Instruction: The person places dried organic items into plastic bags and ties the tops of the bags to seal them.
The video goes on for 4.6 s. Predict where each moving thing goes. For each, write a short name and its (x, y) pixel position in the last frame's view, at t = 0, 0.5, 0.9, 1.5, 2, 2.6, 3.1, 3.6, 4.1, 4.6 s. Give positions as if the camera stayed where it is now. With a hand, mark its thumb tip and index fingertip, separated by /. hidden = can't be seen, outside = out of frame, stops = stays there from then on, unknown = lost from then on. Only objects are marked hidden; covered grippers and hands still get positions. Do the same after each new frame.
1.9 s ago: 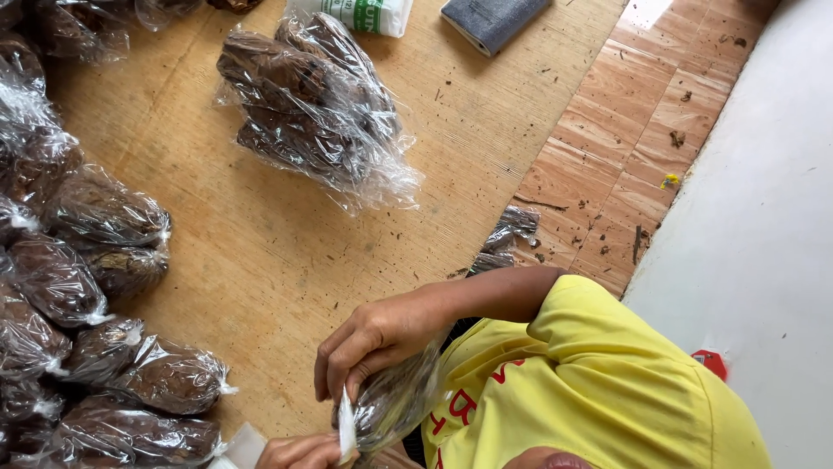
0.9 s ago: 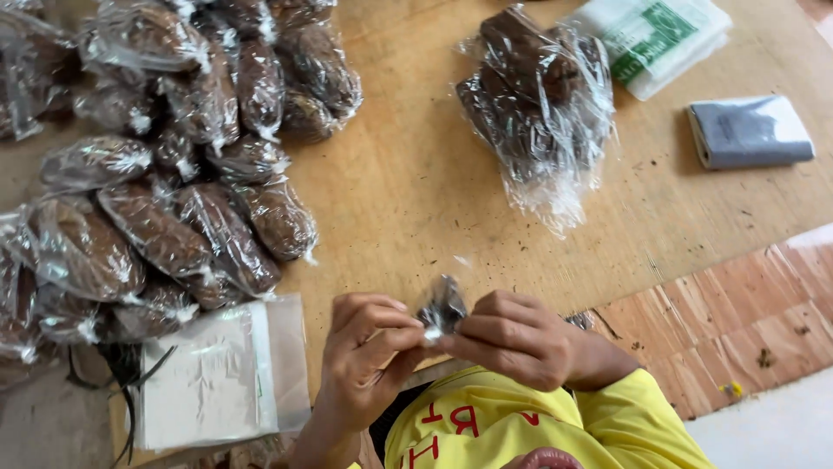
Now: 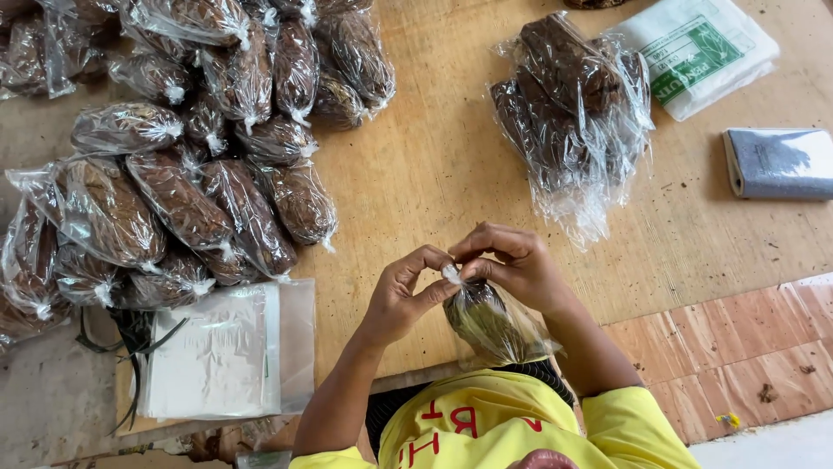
clear plastic bag of dried leaves: (495, 323) (487, 336) (463, 341) (450, 346) (436, 346) (425, 347) (413, 347) (425, 281) (446, 321) hidden
left hand: (459, 288)/(454, 280) (459, 287)/(455, 286) (444, 265)/(448, 261) (449, 277)/(444, 276) (447, 269)/(446, 263) (446, 258)/(441, 245) (381, 282)/(381, 271) (362, 284)/(349, 251) (412, 315)/(408, 299) unknown
right hand: (456, 272)/(453, 260) (458, 286)/(460, 279) (449, 271)/(456, 268) (451, 281)/(451, 270) (455, 264)/(456, 262) (450, 252)/(450, 246) (442, 405)/(417, 291) (472, 317)/(464, 271) (529, 250)/(520, 235) (506, 264)/(498, 258)

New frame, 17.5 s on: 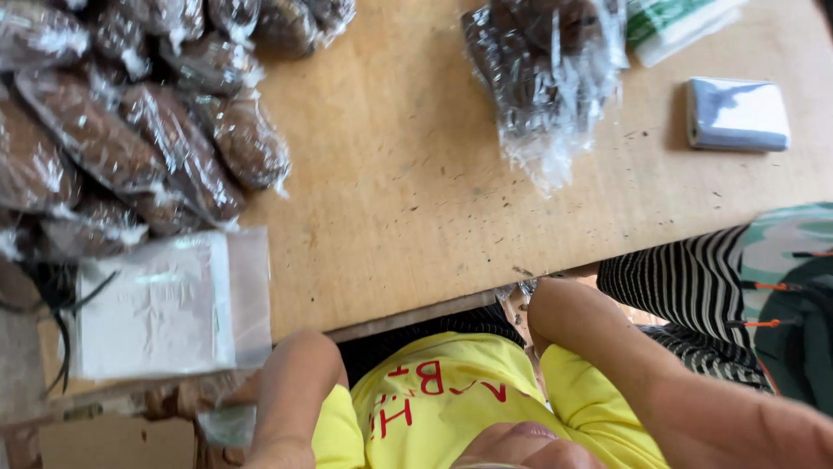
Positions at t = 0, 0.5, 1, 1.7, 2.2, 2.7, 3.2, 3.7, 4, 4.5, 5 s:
clear plastic bag of dried leaves: (562, 26) (562, 26) (562, 9) (406, 181) (423, 227) (414, 335) (411, 373) (361, 375) (345, 396) (319, 409) (355, 260)

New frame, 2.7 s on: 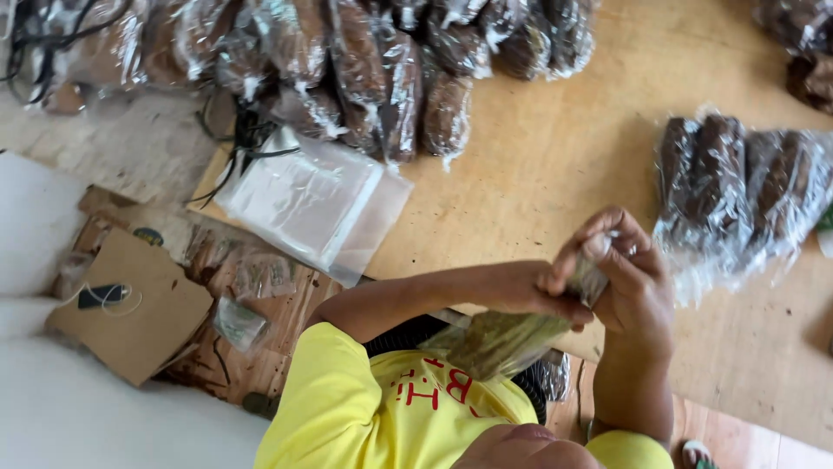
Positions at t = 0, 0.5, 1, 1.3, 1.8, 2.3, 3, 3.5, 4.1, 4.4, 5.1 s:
clear plastic bag of dried leaves: (505, 336) (476, 366) (430, 341) (404, 349) (389, 343) (505, 245) (640, 236) (550, 300) (488, 282) (503, 293) (506, 302)
left hand: (587, 327)/(586, 329) (555, 353)/(542, 377) (517, 327)/(494, 341) (507, 361)/(474, 366) (510, 374)/(470, 364) (543, 317)/(555, 305) (568, 217)/(557, 215) (564, 263)/(553, 262) (557, 231)/(555, 229) (556, 239)/(555, 237) (555, 242)/(559, 240)
right hand: (593, 237)/(588, 230) (580, 262)/(557, 269) (485, 375)/(477, 324) (513, 346)/(501, 330) (541, 362)/(542, 354) (584, 336)/(586, 329) (555, 233)/(554, 241) (546, 276)/(553, 278) (557, 231)/(560, 237) (565, 234)/(560, 236) (555, 249)/(559, 246)

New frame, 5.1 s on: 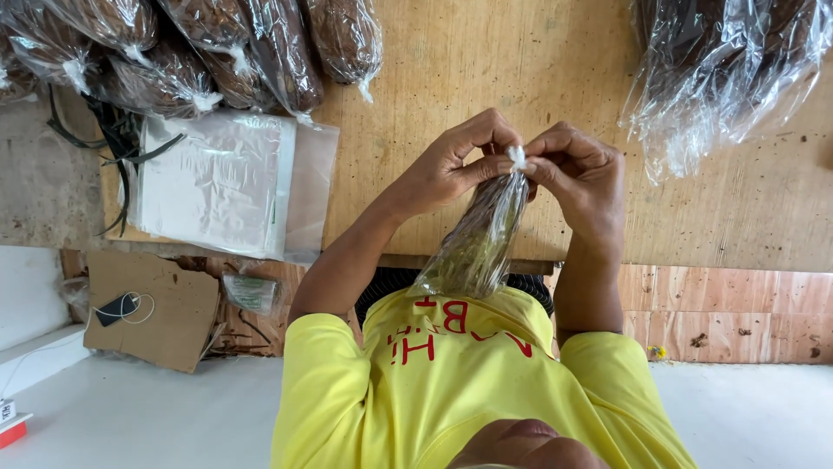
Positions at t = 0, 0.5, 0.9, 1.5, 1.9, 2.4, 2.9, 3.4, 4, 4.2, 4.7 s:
clear plastic bag of dried leaves: (478, 241) (474, 236) (463, 231) (458, 233) (470, 226) (518, 194) (567, 216) outside hidden hidden hidden
clear plastic bag of dark dried leaves: (713, 42) (713, 42) (713, 42) (713, 42) (713, 42) (713, 42) (713, 42) (713, 42) (713, 42) outside (635, 243)
left hand: (513, 164)/(519, 160) (504, 152)/(512, 145) (511, 146)/(512, 131) (525, 152)/(534, 134) (515, 143)/(522, 102) (490, 121)/(502, 101) (524, 201)/(549, 142) (331, 14)/outside (335, 21)/outside (469, 79)/(468, 69) (540, 179)/(562, 135)
right hand: (521, 161)/(526, 154) (515, 152)/(520, 155) (521, 146)/(525, 133) (542, 134)/(541, 137) (544, 133)/(537, 117) (504, 229)/(525, 142) (595, 242)/(590, 199) (745, 168)/(753, 143) (719, 82)/(732, 82) (755, 81)/(733, 75) (669, 182)/(651, 166)

